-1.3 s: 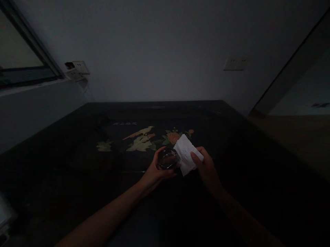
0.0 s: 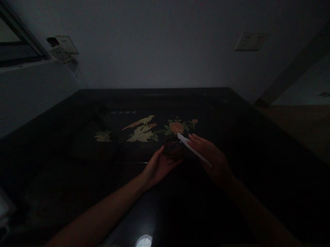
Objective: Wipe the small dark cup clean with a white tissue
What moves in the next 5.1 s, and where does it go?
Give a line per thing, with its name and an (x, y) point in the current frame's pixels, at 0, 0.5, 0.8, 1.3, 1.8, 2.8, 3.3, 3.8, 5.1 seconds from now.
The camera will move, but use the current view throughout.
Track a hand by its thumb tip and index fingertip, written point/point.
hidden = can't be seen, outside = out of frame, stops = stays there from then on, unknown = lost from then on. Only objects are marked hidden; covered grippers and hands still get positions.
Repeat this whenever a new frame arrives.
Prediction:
small dark glass cup: (174, 149) (171, 147) (172, 149) (170, 147) (168, 146) (167, 148) (173, 148) (173, 150) (173, 151)
white tissue: (193, 148) (180, 153) (181, 157) (182, 155) (181, 158) (178, 162) (179, 163) (178, 168) (179, 167)
left hand: (166, 145)/(177, 142) (166, 146)/(175, 143) (168, 148)/(175, 144) (165, 144)/(176, 143) (164, 143)/(179, 143) (166, 145)/(178, 145) (170, 149)/(173, 141) stops
right hand: (197, 155)/(187, 143) (189, 165)/(174, 156) (185, 166)/(171, 157) (189, 162)/(175, 154) (190, 162)/(183, 153) (189, 162)/(175, 157) (182, 167)/(172, 158) stops

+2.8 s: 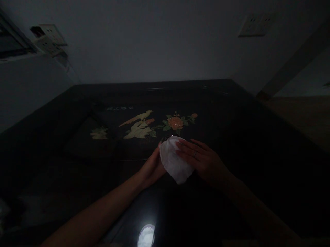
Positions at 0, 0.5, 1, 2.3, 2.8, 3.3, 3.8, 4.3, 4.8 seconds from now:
small dark glass cup: (165, 144) (171, 144) (171, 146) stops
left hand: (164, 142)/(176, 141) (167, 145)/(171, 137) stops
right hand: (188, 158)/(173, 153) (180, 164)/(170, 155) (180, 166)/(169, 157) (181, 165)/(169, 154) (176, 167)/(170, 148) (182, 164)/(170, 155) (175, 171)/(168, 157) (175, 166)/(166, 160) (180, 164)/(168, 155)

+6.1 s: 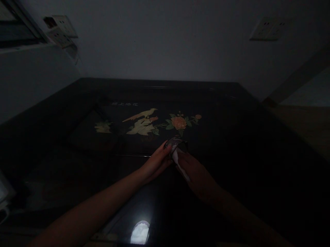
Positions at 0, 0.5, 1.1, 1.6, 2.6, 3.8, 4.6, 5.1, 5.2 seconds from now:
right hand: (179, 167)/(168, 155) (183, 164)/(171, 154) (177, 167)/(170, 151) (183, 163)/(171, 152) (178, 166)/(170, 154) (176, 169)/(169, 154) (175, 172)/(171, 149) (177, 169)/(169, 155) (180, 167)/(170, 155)

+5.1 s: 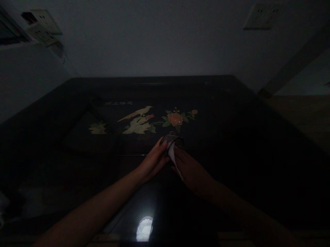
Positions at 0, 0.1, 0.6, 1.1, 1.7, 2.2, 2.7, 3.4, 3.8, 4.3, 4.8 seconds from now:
white tissue: (173, 156) (173, 157) (174, 159) (179, 154) (176, 160) (175, 157) (175, 154) (176, 161) (176, 152) (175, 158) (176, 160)

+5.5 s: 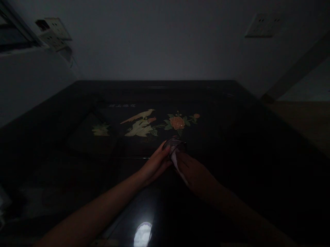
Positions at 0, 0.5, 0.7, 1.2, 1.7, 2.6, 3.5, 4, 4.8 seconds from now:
white tissue: (176, 161) (177, 165) (177, 163) (178, 159) (178, 164) (177, 162) (183, 156) (183, 157) (180, 160)
left hand: (171, 146)/(175, 138) (171, 146)/(175, 140) (171, 147)/(175, 140) (172, 147)/(176, 139) (171, 146)/(176, 139) (172, 147)/(176, 139) (181, 171)/(176, 140) (173, 156)/(177, 151) (168, 147)/(176, 144)
right hand: (178, 169)/(168, 157) (182, 167)/(169, 156) (178, 169)/(167, 157) (176, 167)/(169, 153) (184, 165)/(171, 155) (177, 168)/(167, 156) (187, 163)/(174, 157) (185, 166)/(173, 159) (182, 165)/(171, 153)

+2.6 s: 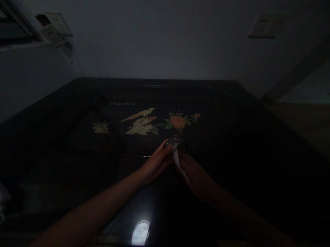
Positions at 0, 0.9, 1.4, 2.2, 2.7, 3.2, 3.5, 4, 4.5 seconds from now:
white tissue: (177, 161) (184, 154) (183, 156) (180, 159) (180, 162) (180, 159) (178, 160) (180, 162) (180, 156)
left hand: (173, 146)/(176, 138) (182, 170)/(177, 139) (174, 155)/(178, 150) (169, 145)/(177, 143) (173, 147)/(178, 143) stops
right hand: (178, 167)/(168, 154) (187, 162)/(175, 156) (186, 165)/(174, 158) (183, 164)/(172, 151) (184, 164)/(173, 152) (177, 168)/(172, 147) (181, 165)/(171, 153) (185, 164)/(172, 154) (182, 162)/(172, 153)

